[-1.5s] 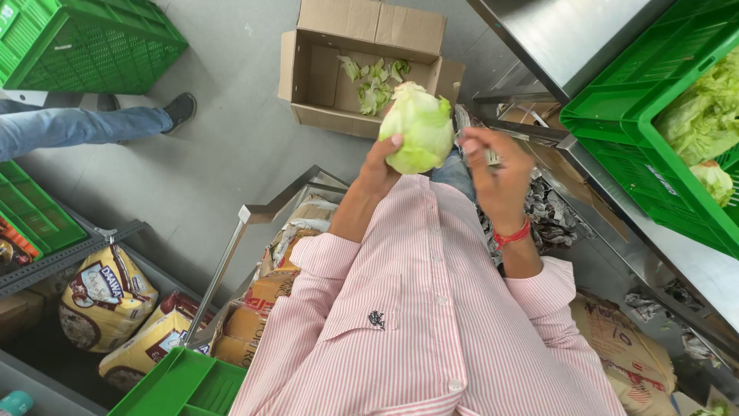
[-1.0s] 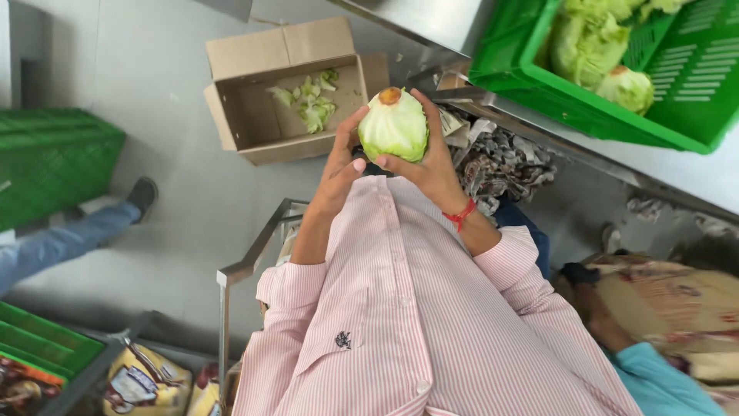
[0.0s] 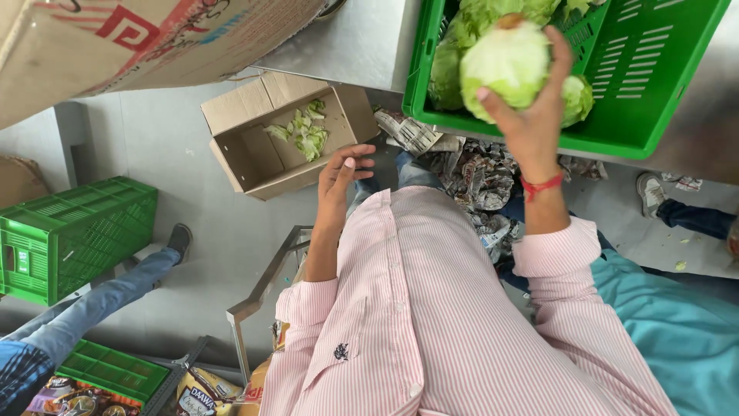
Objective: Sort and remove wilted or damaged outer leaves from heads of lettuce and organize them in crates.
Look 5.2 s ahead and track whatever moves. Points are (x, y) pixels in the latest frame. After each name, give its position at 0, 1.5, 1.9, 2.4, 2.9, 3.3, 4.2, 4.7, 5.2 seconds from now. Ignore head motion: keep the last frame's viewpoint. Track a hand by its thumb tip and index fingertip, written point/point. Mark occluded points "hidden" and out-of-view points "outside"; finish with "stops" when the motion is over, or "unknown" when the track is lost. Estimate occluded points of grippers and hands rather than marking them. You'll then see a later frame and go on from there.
round pale lettuce head: (505, 69) (494, 89) (482, 88) (483, 92) (477, 90) stops
elongated pale lettuce head: hidden (463, 24) (463, 24) (463, 24) (451, 33) (453, 30) (479, 62) (435, 97) (380, 149)
left hand: (349, 159)/(366, 149) (450, 99)/(446, 58) (443, 95)/(444, 60) (428, 94)/(434, 38) (423, 96)/(430, 42) (422, 94)/(420, 36) (456, 122)/(418, 50) (450, 146)/(416, 81) (360, 175)/(363, 136)
right hand: (484, 95)/(546, 38) (488, 125)/(513, 62) (471, 125)/(490, 52) (480, 96)/(493, 52) (471, 28)/(490, 21) (456, 27)/(476, 15) (522, 49)/(459, 61) (480, 95)/(444, 112) (411, 154)/(420, 134)

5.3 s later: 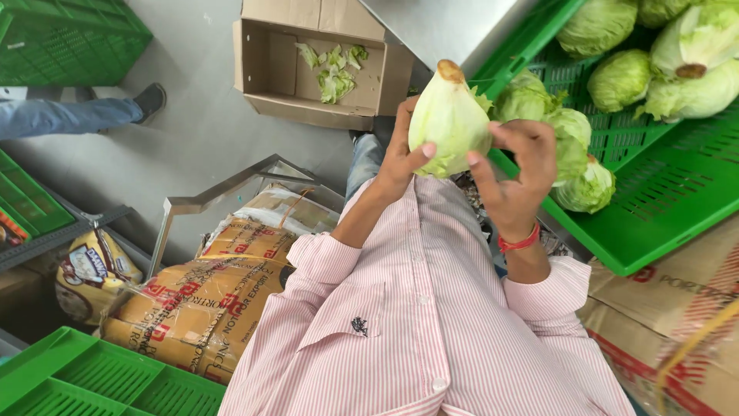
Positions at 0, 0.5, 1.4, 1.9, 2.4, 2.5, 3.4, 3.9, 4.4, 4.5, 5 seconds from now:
elongated pale lettuce head: (448, 122) (348, 116) (274, 123) (272, 118) (218, 112) (195, 120) (248, 95) (247, 116) (264, 121) (265, 119) (242, 129)
small pale leaf scrap: hidden hidden hidden (299, 65) (278, 33) hidden hidden hidden hidden hidden hidden
long torn lettuce leaf: hidden hidden hidden hidden hidden hidden hidden hidden hidden (305, 123) (311, 79)
left hand: (428, 143)/(427, 98) (376, 153)/(339, 104) (295, 144)/(285, 107) (276, 137)/(278, 102) (212, 129)/(223, 108) (189, 137)/(199, 117) (240, 116)/(258, 101) (236, 127)/(269, 91) (249, 137)/(271, 97) (247, 135)/(277, 99) (220, 142)/(274, 104)
right hand: (469, 150)/(493, 127) (379, 126)/(381, 120) (304, 116)/(300, 100) (305, 59)/(309, 58) (285, 42)/outside (272, 34)/outside (266, 136)/(285, 72) (275, 122)/(275, 93) (290, 108)/(299, 112) (305, 94)/(309, 101) (344, 39)/(348, 41)

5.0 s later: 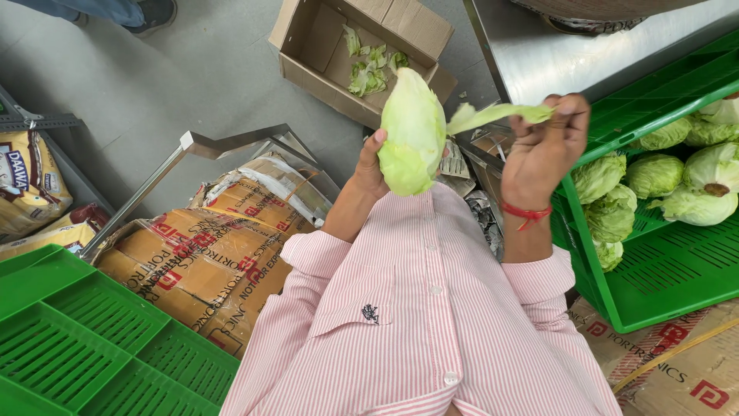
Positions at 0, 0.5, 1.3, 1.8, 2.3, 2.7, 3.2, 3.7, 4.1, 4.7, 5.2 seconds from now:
elongated pale lettuce head: (412, 132) (386, 116) (379, 109) (361, 117) (365, 106) (355, 91) (367, 104) (406, 126) (410, 132) (398, 127) (396, 136)
long torn lettuce leaf: (497, 114) (424, 52) hidden hidden hidden hidden hidden hidden hidden hidden hidden
torn lettuce leaf: hidden hidden (453, 108) (434, 83) hidden hidden hidden hidden hidden hidden hidden
thin lettuce leaf strip: hidden hidden hidden hidden (412, 132) (440, 183) hidden hidden hidden hidden hidden
left hand: (379, 133)/(430, 114) (374, 127)/(369, 95) (357, 110)/(369, 94) (322, 113)/(358, 90) (330, 105)/(358, 93) (320, 100)/(351, 89) (393, 119)/(352, 87) (419, 147)/(397, 100) (418, 153)/(386, 106) (416, 150)/(384, 119) (409, 159)/(369, 137)
right hand: (565, 103)/(562, 105) (469, 57)/(483, 38) (458, 103)/(453, 93) (451, 83)/(453, 57) (411, 122)/(415, 115) (441, 168)/(438, 172) (420, 123)/(427, 95) (408, 127)/(411, 109) (485, 68)/(481, 54) (412, 125)/(412, 115) (437, 77)/(458, 37)

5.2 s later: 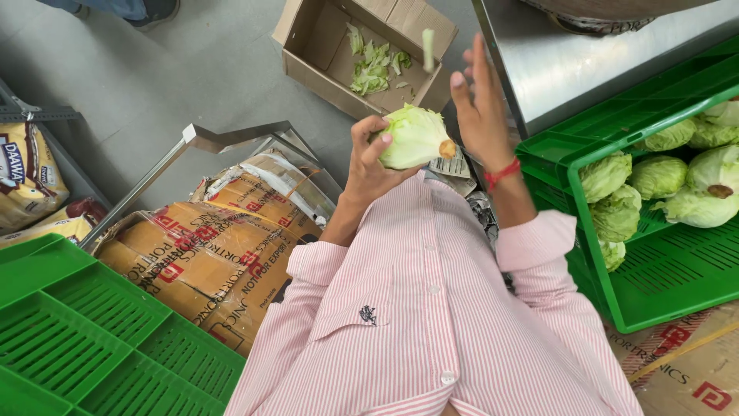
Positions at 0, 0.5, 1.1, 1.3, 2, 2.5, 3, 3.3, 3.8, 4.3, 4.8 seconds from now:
elongated pale lettuce head: (413, 136) (462, 143) (610, 176) (646, 191) (705, 225) (696, 255) stops
small round green lettuce head: (658, 177) (658, 177) (658, 177) (658, 177) (658, 177) (658, 177) (663, 177) (715, 169) (625, 181) (514, 160) (495, 156)
left hand: (424, 160)/(386, 136) (457, 195)/(423, 148) (522, 208)/(533, 121) (558, 217)/(584, 148) (598, 196)/(617, 145) (584, 178)/(587, 152) (567, 178)/(567, 160) (566, 176)/(566, 159) (542, 197)/(541, 170) (508, 191)/(498, 133) (485, 167)/(481, 123)
right hand: (457, 78)/(479, 37) (476, 165)/(472, 115) (574, 208)/(574, 142) (565, 220)/(594, 162) (660, 240)/(695, 233) (652, 197)/(684, 199) (639, 178)/(676, 193) (676, 175)/(725, 181) (587, 194)/(647, 182) (488, 190)/(552, 149) (501, 195)/(551, 146)

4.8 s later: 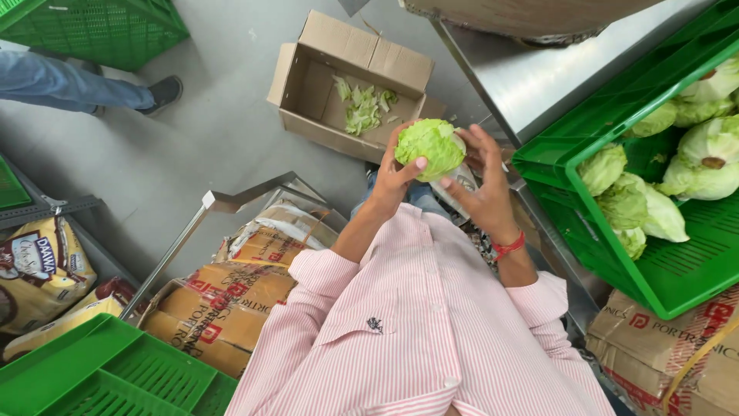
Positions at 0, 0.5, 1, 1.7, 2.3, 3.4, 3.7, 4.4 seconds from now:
small round green lettuce head: (430, 149) (445, 154) (472, 153) (449, 150) (406, 119) (400, 108) (423, 117) (449, 137)
large green lettuce leaf: hidden hidden (495, 178) (455, 199) (516, 198) hidden hidden hidden
left hand: (422, 161)/(417, 123) (450, 197)/(440, 127) (470, 198)/(461, 125) (414, 173)/(444, 123) (366, 106)/(408, 103) (359, 99)/(409, 102) (395, 107)/(428, 112) (440, 139)/(440, 119)
right hand: (441, 182)/(473, 129) (473, 171)/(479, 157) (506, 180)/(508, 178) (495, 209)/(487, 214) (582, 189)/(579, 184) (422, 143)/(432, 109) (428, 150)/(446, 108) (470, 153)/(477, 149)

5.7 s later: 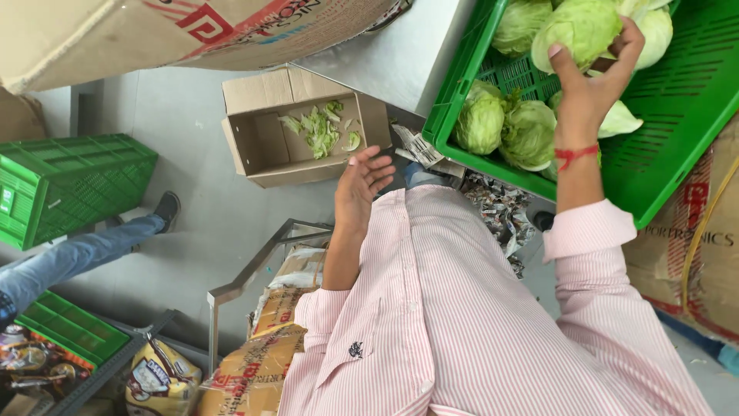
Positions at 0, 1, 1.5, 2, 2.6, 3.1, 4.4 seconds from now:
large leafy green lettuce head: hidden hidden outside (387, 160) (312, 223) (327, 219) (343, 231)
left hand: (353, 160)/(375, 148) (324, 175)/(344, 163) (336, 169)/(355, 157) (368, 194)/(366, 148) (287, 240)/(298, 188) (306, 211)/(328, 187) (284, 214)/(337, 192)
right hand: (557, 53)/(617, 19) outside outside (380, 209)/(417, 161) (347, 287)/(352, 236) (330, 249)/(339, 223) (403, 178)/(395, 185)

